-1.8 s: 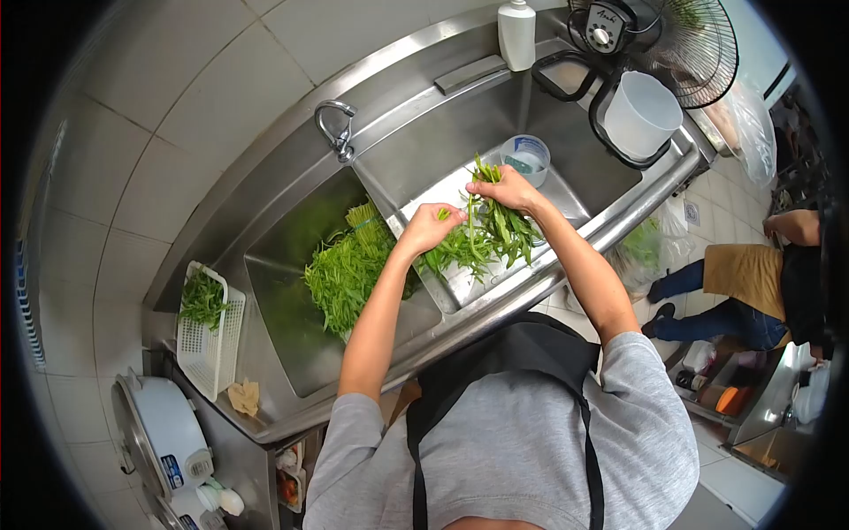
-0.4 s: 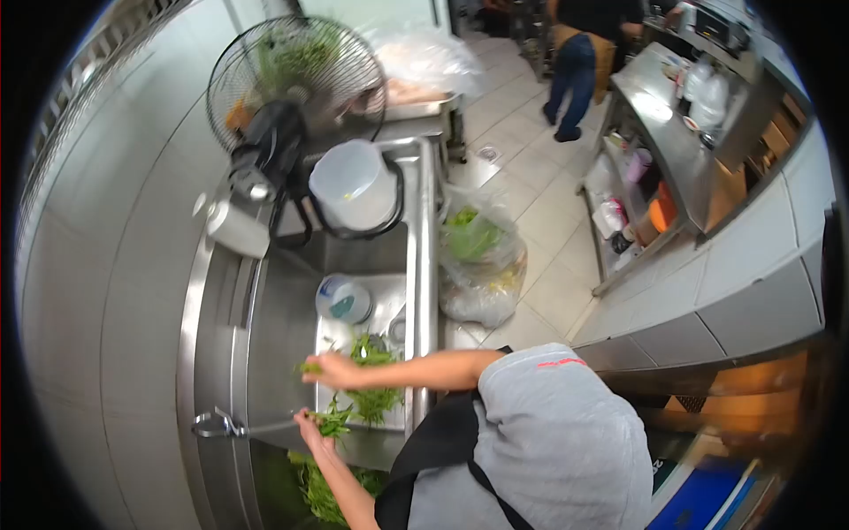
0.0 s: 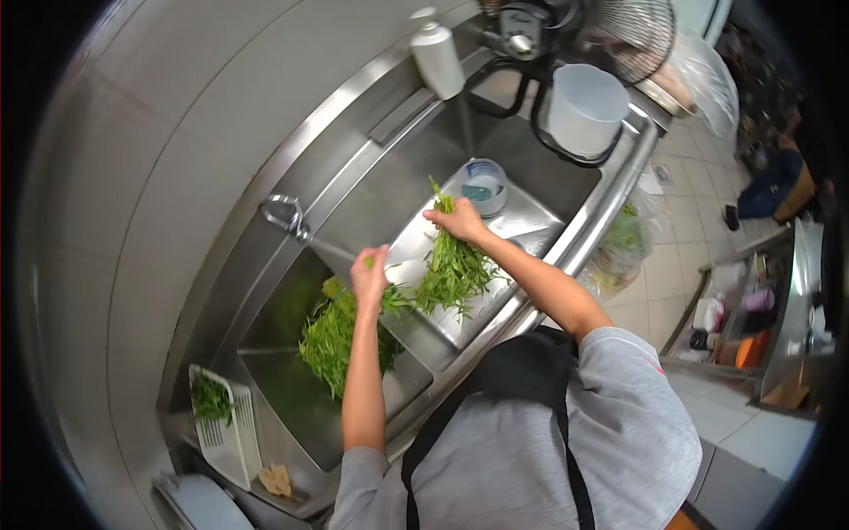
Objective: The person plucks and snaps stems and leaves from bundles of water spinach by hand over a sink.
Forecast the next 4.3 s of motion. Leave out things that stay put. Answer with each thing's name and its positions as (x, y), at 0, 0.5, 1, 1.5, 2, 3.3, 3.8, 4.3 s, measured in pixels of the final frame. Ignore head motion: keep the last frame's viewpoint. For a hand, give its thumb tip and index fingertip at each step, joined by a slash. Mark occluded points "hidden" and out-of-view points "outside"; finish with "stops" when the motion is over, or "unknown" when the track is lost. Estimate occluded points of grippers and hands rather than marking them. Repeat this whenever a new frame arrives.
bunch of water spinach: (454, 249) (438, 265) (438, 250) (465, 201) (456, 235) (435, 239) (446, 252) (445, 250)
small handful of water spinach sprigs: (387, 294) (389, 304) (386, 305) (359, 297) (366, 306) (414, 280) (396, 298) (403, 291)
left hand: (385, 246)/(385, 256) (405, 268)/(408, 268) (395, 265)/(397, 267) (358, 255)/(361, 257) (359, 262)/(364, 268) (424, 254)/(412, 260) (406, 255)/(409, 264) (408, 256)/(399, 257)
right hand: (426, 214)/(435, 219) (411, 256)/(416, 249) (415, 226)/(418, 220) (466, 161)/(466, 166) (413, 202)/(416, 202) (403, 210)/(414, 215) (404, 246)/(418, 243) (404, 241)/(422, 240)

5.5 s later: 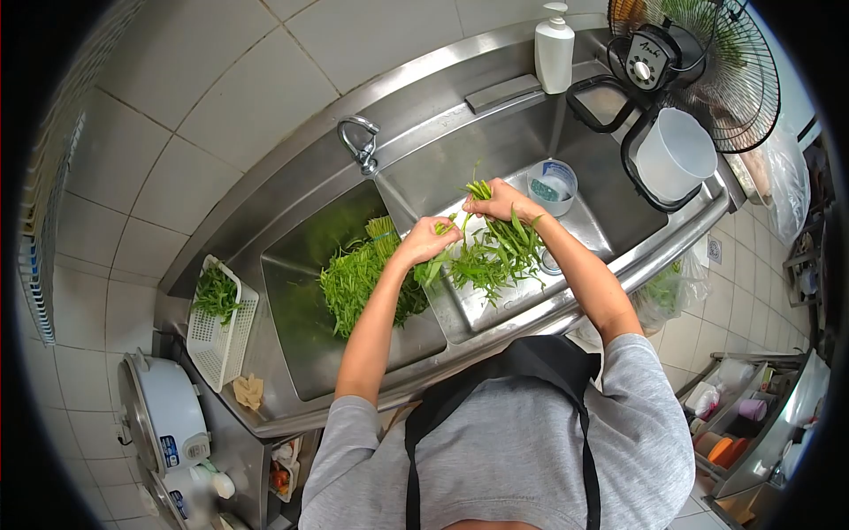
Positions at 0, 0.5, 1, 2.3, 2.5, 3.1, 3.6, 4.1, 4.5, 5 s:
bunch of water spinach: (504, 228) (511, 229) (515, 227) (508, 228) (508, 229) (523, 225) (515, 230) (508, 222) (512, 223) (519, 211)
small handful of water spinach sprigs: (432, 261) (417, 258) (444, 259) (453, 262) (451, 262) (416, 270) (441, 254) (470, 263) (449, 262) (439, 260)
left hand: (459, 234)/(454, 237) (412, 217)/(417, 231) (459, 219)/(452, 228) (466, 236)/(458, 234) (462, 236)/(457, 236) (435, 233)/(433, 239) (464, 210)/(469, 221) (489, 236)/(477, 244) (474, 230)/(473, 239) (454, 225)/(449, 220)
right hand: (465, 208)/(472, 209) (476, 203)/(483, 208) (483, 196)/(484, 206) (473, 200)/(482, 208) (472, 201)/(486, 211) (496, 185)/(500, 197) (478, 194)/(482, 208) (483, 180)/(482, 193) (486, 180)/(489, 197) (517, 159)/(500, 178)

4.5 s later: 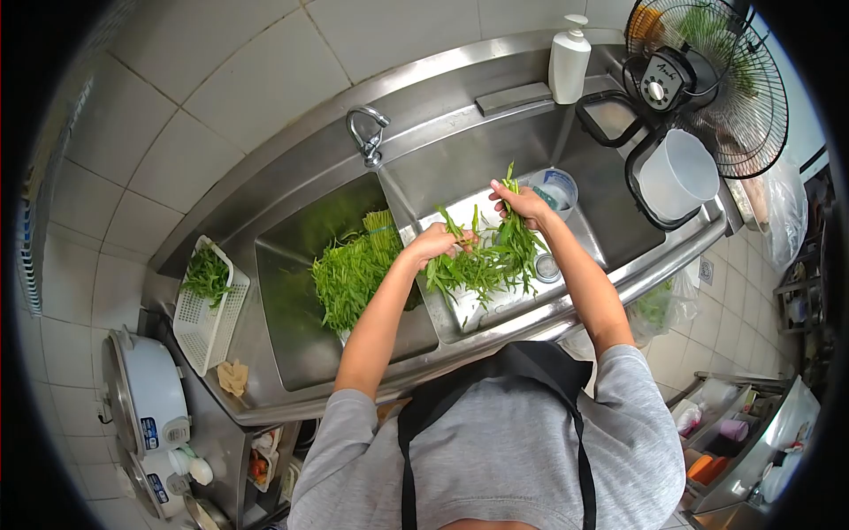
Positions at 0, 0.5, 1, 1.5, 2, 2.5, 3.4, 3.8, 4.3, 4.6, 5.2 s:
bunch of water spinach: (513, 228) (521, 216) (508, 225) (496, 230) (515, 229) (501, 230) (520, 222) (514, 221) (506, 224) (505, 225) (515, 217)
small handful of water spinach sprigs: (448, 261) (438, 258) (451, 260) (451, 252) (425, 255) (428, 256) (409, 256) (455, 254) (452, 255) (450, 257) (445, 282)
left hand: (476, 232)/(474, 241) (456, 224)/(451, 219) (473, 233)/(470, 227) (474, 218)/(467, 226) (451, 220)/(455, 225) (462, 229)/(460, 226) (438, 222)/(433, 217) (478, 223)/(470, 217) (476, 226)/(473, 222) (467, 218)/(463, 213) (471, 252)/(475, 253)
right hand: (491, 183)/(493, 200) (523, 165)/(505, 182) (495, 183)/(490, 199) (469, 201)/(477, 212) (483, 195)/(500, 209) (468, 209)/(472, 211) (491, 205)/(496, 209) (494, 179)/(488, 193) (489, 183)/(489, 201) (494, 172)/(493, 191) (520, 155)/(517, 173)

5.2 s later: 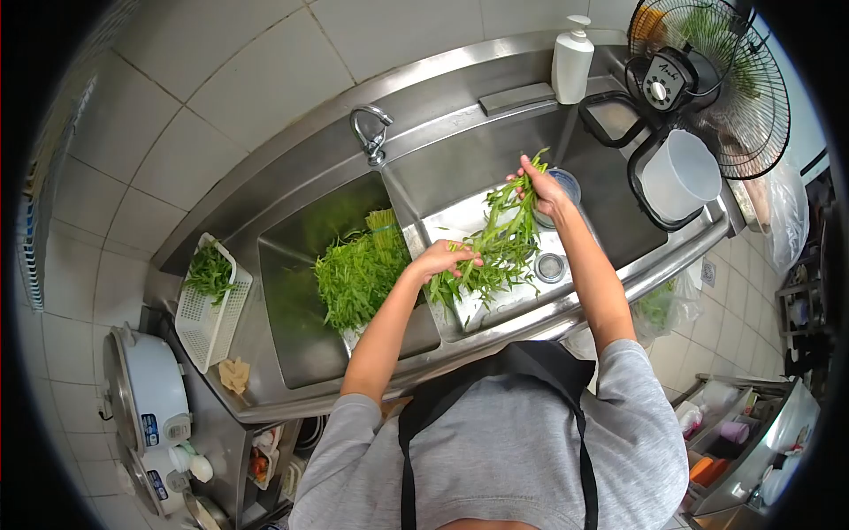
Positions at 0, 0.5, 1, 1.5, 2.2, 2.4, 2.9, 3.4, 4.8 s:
bunch of water spinach: (517, 216) (511, 229) (503, 228) (528, 216) (505, 214) (506, 209) (516, 214) (517, 216) (528, 218)
small handful of water spinach sprigs: (447, 281) (443, 279) (446, 262) (426, 251) (472, 266) (470, 269) (443, 271) (432, 259) (447, 255)
left hand: (474, 251)/(478, 252) (472, 242)/(481, 247) (450, 228)/(455, 235) (418, 213)/(424, 216) (497, 248)/(487, 239) (494, 247)/(486, 244) (468, 228)/(473, 244) (458, 225)/(458, 228) (461, 216)/(453, 214)
right hand: (523, 155)/(520, 173) (485, 197)/(488, 206) (476, 203)/(486, 210) (509, 180)/(510, 190) (509, 165)/(501, 178) (510, 162)/(504, 174) (505, 165)/(508, 186) (487, 174)/(510, 189) (519, 175)/(513, 199)

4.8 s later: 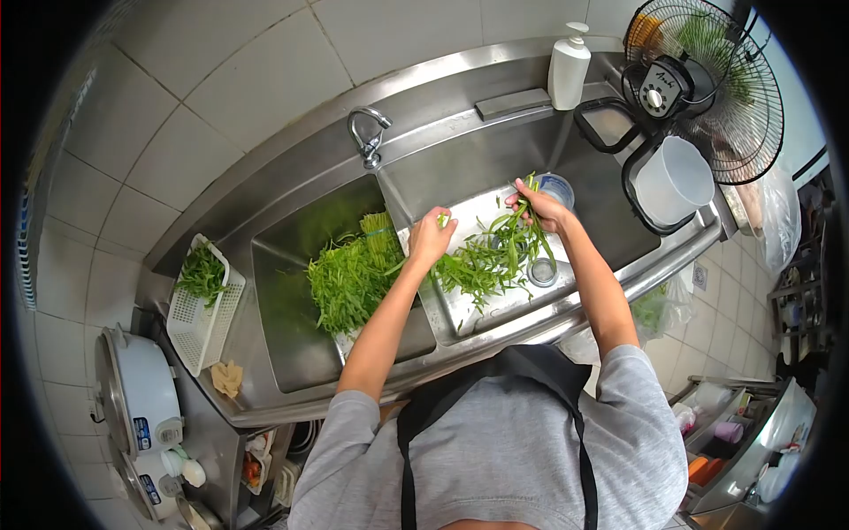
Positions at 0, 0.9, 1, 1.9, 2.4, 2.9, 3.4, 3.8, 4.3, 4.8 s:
bunch of water spinach: (524, 223) (502, 226) (500, 226) (507, 223) (508, 224) (519, 226) (530, 213) (511, 211) stops
small handful of water spinach sprigs: (443, 258) (450, 260) (446, 260) (420, 233) (410, 231) (438, 246) (430, 255) (465, 258) (441, 265) (445, 262)
left hand: (458, 220)/(449, 217) (476, 229)/(471, 227) (473, 229)/(470, 230) (426, 185)/(428, 186) (435, 180)/(428, 182) (453, 214)/(446, 214) (448, 217)/(438, 216) (491, 232)/(485, 234) (471, 226)/(469, 233) (471, 227)/(466, 224)
right hand: (516, 180)/(509, 203) (479, 192)/(489, 208) (477, 192)/(491, 207) (498, 176)/(508, 196) (497, 178)/(505, 197) (497, 189)/(507, 206) (526, 165)/(524, 181) (500, 165)/(498, 184) (492, 169)/(496, 188) (493, 166)/(496, 184)

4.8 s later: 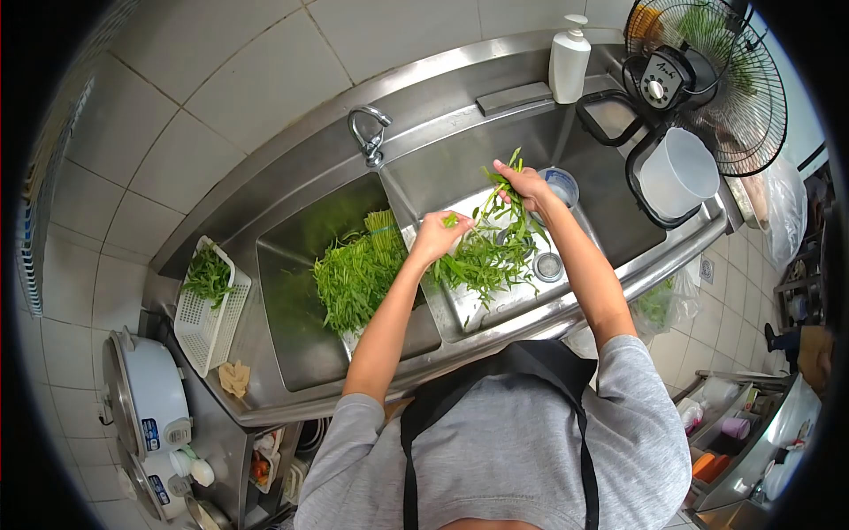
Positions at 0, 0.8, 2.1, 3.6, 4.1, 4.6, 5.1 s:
bunch of water spinach: (515, 204) (531, 205) (518, 237) (477, 296) (475, 296) (475, 293) (489, 272)
small handful of water spinach sprigs: (448, 258) (424, 247) (469, 261) (421, 298) (424, 291) (441, 288) (421, 280)
left hand: (474, 223)/(468, 220) (421, 196)/(426, 207) (489, 227)/(494, 232) (455, 282)/(458, 286) (461, 270)/(461, 266) (471, 260)/(471, 266) (446, 244)/(448, 248)
right hand: (494, 162)/(498, 179) (523, 163)/(523, 183) (516, 195)/(508, 207) (476, 263)/(481, 269) (478, 261)/(486, 269) (480, 264)/(486, 269) (535, 245)/(507, 249)

